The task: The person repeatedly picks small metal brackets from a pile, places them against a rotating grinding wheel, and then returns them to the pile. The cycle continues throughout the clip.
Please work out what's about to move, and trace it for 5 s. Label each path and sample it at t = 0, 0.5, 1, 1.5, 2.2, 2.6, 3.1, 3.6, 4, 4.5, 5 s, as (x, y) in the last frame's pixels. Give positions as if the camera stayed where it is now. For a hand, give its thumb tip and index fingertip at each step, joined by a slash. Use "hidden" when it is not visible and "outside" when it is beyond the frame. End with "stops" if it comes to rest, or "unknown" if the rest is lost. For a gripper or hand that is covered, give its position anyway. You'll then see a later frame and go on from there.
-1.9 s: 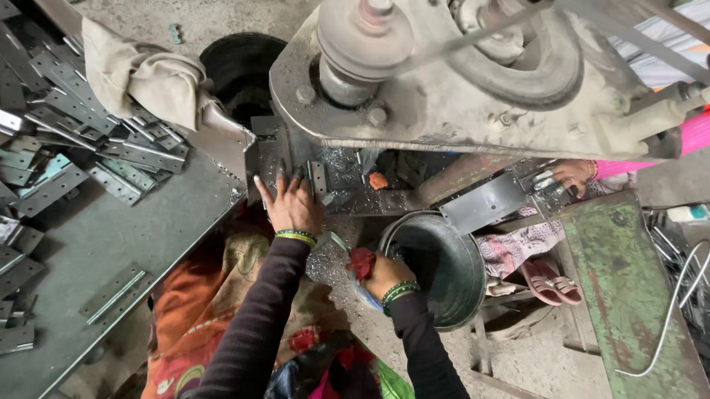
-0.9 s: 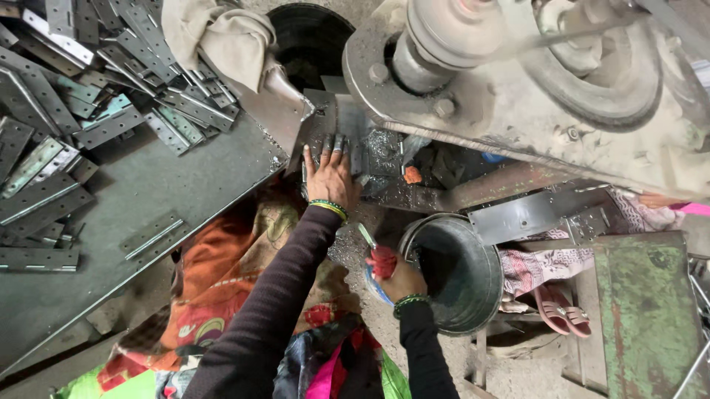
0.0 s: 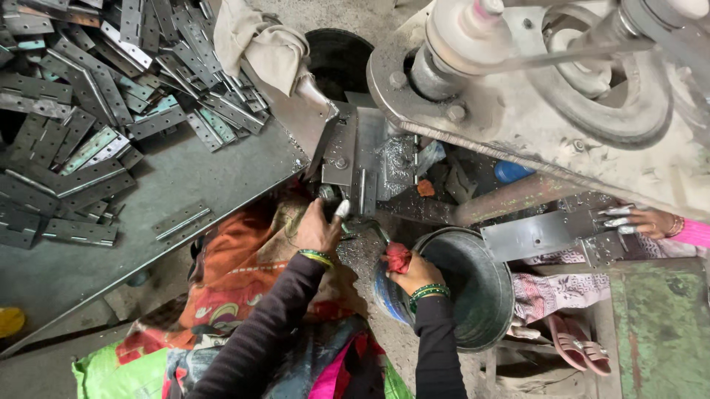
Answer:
steel hinge with holes: (364, 191) (362, 171) (339, 175) (340, 173) (346, 178) (347, 185) (366, 176) (374, 171) (371, 190) (374, 208) (675, 252)
left hand: (339, 212)/(323, 198) (332, 203)/(332, 198) (317, 209)/(320, 200) (321, 206)/(320, 200) (323, 211)/(320, 204) (327, 211)/(328, 199) (360, 210)/(354, 199) (373, 199)/(364, 170) (364, 221)/(357, 181) (262, 228)/(267, 205) (283, 225)/(287, 203)
right hand: (389, 276)/(407, 259) (387, 277)/(402, 257) (383, 279)/(399, 261) (379, 281)/(394, 263) (378, 283)/(395, 264) (379, 283)/(392, 262) (383, 281)/(389, 262) (382, 279)/(385, 259) (384, 243)/(401, 224) (384, 221)/(378, 226) (613, 234)/(617, 225)

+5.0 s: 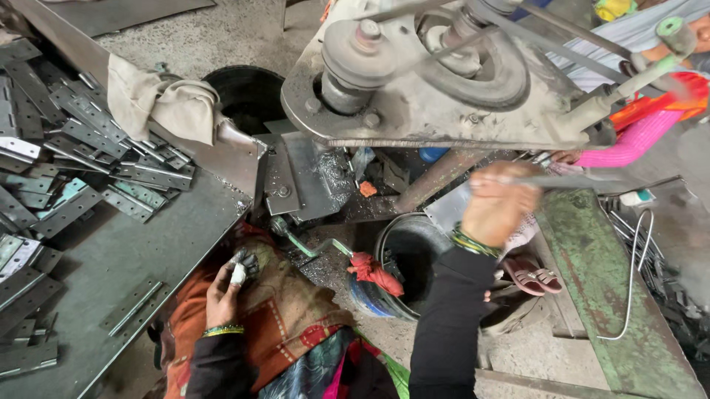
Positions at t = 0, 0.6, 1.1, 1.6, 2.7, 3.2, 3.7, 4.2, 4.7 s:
steel hinge with holes: (560, 181) (499, 148) (416, 177) (319, 198) (311, 188) (308, 187) (307, 176) (303, 169) (299, 160)
green crank lever with red cloth grip: (355, 258) (355, 258) (355, 258) (355, 258) (352, 262) (347, 269) (347, 270) (351, 267) (351, 261)
left hand: (242, 272)/(239, 249) (234, 272)/(232, 250) (227, 271)/(229, 251) (241, 270)/(236, 248) (306, 209)/(301, 184) (305, 208)/(302, 189) (310, 200)/(304, 186) (306, 197)/(299, 178) (305, 184)/(299, 166)
right hand: (518, 182)/(518, 174) (485, 182)/(473, 185) (424, 203)/(416, 207) (326, 209)/(322, 221) (349, 290)/(348, 270) (351, 289)/(352, 274) (353, 285)/(353, 271) (354, 288)/(354, 272) (359, 286)/(355, 272)

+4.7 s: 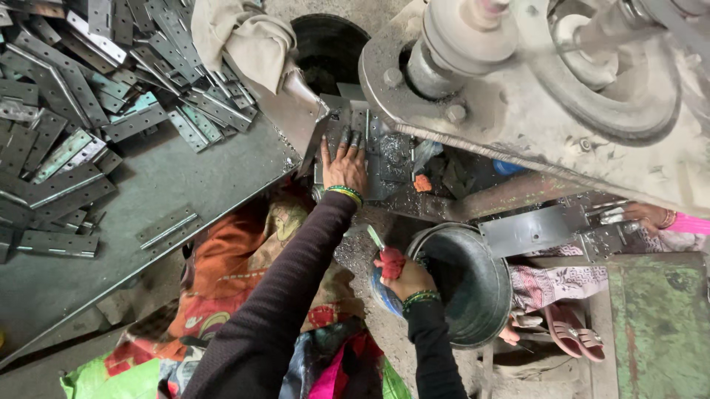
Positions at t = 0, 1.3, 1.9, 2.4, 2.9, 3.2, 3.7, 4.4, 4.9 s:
steel hinge with holes: (365, 131) (372, 189) (371, 161) (380, 176) (367, 162) (366, 161) (367, 152) (368, 139) (367, 125)
green crank lever with red cloth grip: (385, 250) (398, 266) (395, 282) (383, 270) (378, 262) (376, 260) (372, 267) (374, 265) (362, 270)
left hand: (363, 158)/(363, 137) (348, 216)/(358, 184) (357, 172)/(353, 161) (358, 192)/(370, 169) (357, 182)/(358, 167) (356, 188)/(357, 173) (357, 185)/(358, 166) (360, 179)/(359, 155) (361, 171)/(361, 155)
right hand: (385, 277)/(386, 261) (379, 278)/(395, 262) (375, 273)/(379, 250) (376, 276)/(385, 255) (381, 276)/(388, 260) (380, 276)/(387, 266) (371, 275)/(374, 260) (378, 273)/(384, 255) (377, 273)/(382, 263)

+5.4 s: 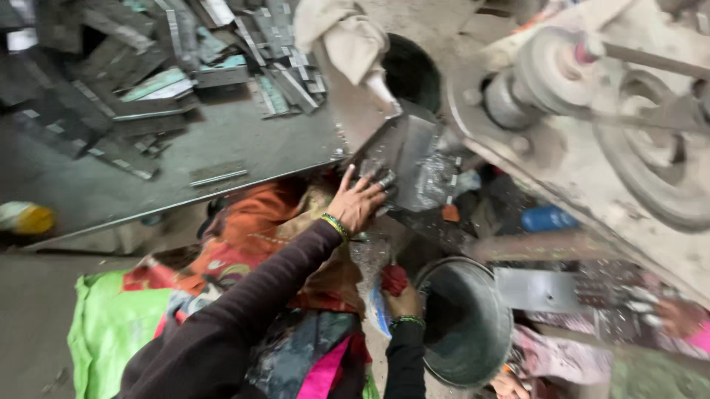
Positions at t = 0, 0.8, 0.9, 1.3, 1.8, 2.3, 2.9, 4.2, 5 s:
steel hinge with holes: (219, 175) (226, 143) (228, 145) (235, 160) (226, 159) (236, 160) (394, 193) (409, 177) (415, 169)
left hand: (376, 211)/(386, 193) (217, 152)/(210, 143) (228, 158)/(209, 145) (233, 160)/(221, 148) (235, 149)/(222, 133) (234, 155)/(228, 148) (376, 185)/(377, 184) (397, 201)/(402, 180) (399, 189)/(403, 177)
right hand: (382, 289)/(397, 276) (386, 286)/(392, 268) (385, 286)/(391, 268) (385, 287)/(395, 271) (382, 283)/(399, 271) (376, 284)/(393, 272) (378, 285)/(393, 278) (392, 296)/(406, 286) (381, 290)/(384, 277)

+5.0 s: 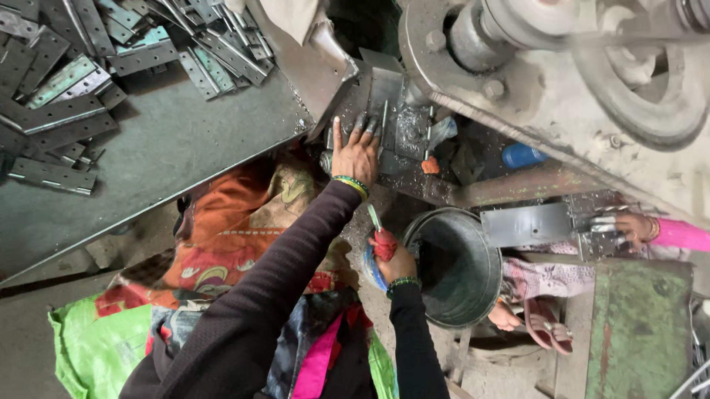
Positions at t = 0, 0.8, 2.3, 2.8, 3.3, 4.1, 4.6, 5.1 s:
steel hinge with holes: (385, 125) (382, 123) (379, 161) (371, 108) (373, 144) (378, 134) (379, 130) (382, 121)
left hand: (373, 148)/(375, 135) (368, 147)/(373, 126) (357, 180)/(366, 159) (383, 135)/(376, 126) (365, 157)/(367, 146) (368, 155)/(371, 136) stops
right hand: (372, 253)/(374, 238) (380, 249)/(382, 234) (377, 253)/(388, 239) (374, 251)/(374, 232) (376, 252)/(379, 231) (378, 255)/(382, 238) (378, 254)/(380, 237) (372, 244)/(375, 230)

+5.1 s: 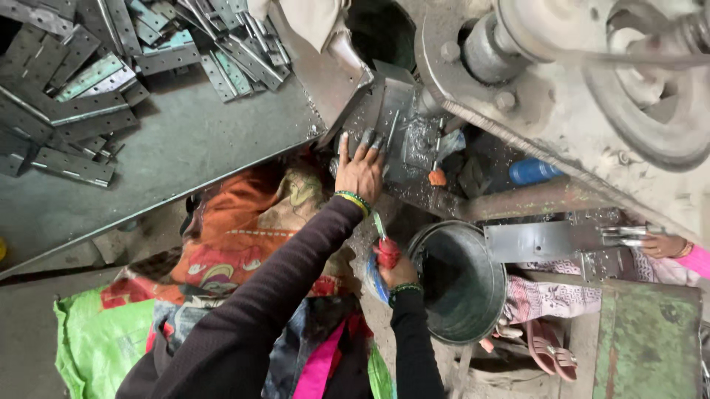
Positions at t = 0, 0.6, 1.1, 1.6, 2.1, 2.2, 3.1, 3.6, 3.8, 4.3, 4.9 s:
green crank lever with red cloth grip: (384, 239) (384, 241) (380, 243) (380, 242) (384, 237) (383, 235) hidden hidden (390, 226) stops
steel hinge with holes: (393, 133) (394, 120) (392, 124) (394, 112) hidden hidden hidden hidden hidden hidden hidden
steel hinge with holes: (73, 167) (73, 167) (73, 167) (73, 167) (73, 167) (73, 167) (73, 167) (73, 167) (144, 173) (235, 146) (235, 146)
steel hinge with holes: hidden hidden hidden hidden hidden hidden (9, 118) (74, 110) (96, 122) (172, 161) (187, 170)
left hand: (379, 167)/(381, 146) (379, 158)/(383, 136) (376, 163)/(378, 145) (385, 154)/(386, 136) (394, 158)/(384, 134) (366, 172)/(367, 156) outside (43, 124)/(41, 117) (67, 131)/(64, 126) (144, 165)/(124, 150) (166, 174)/(137, 157)

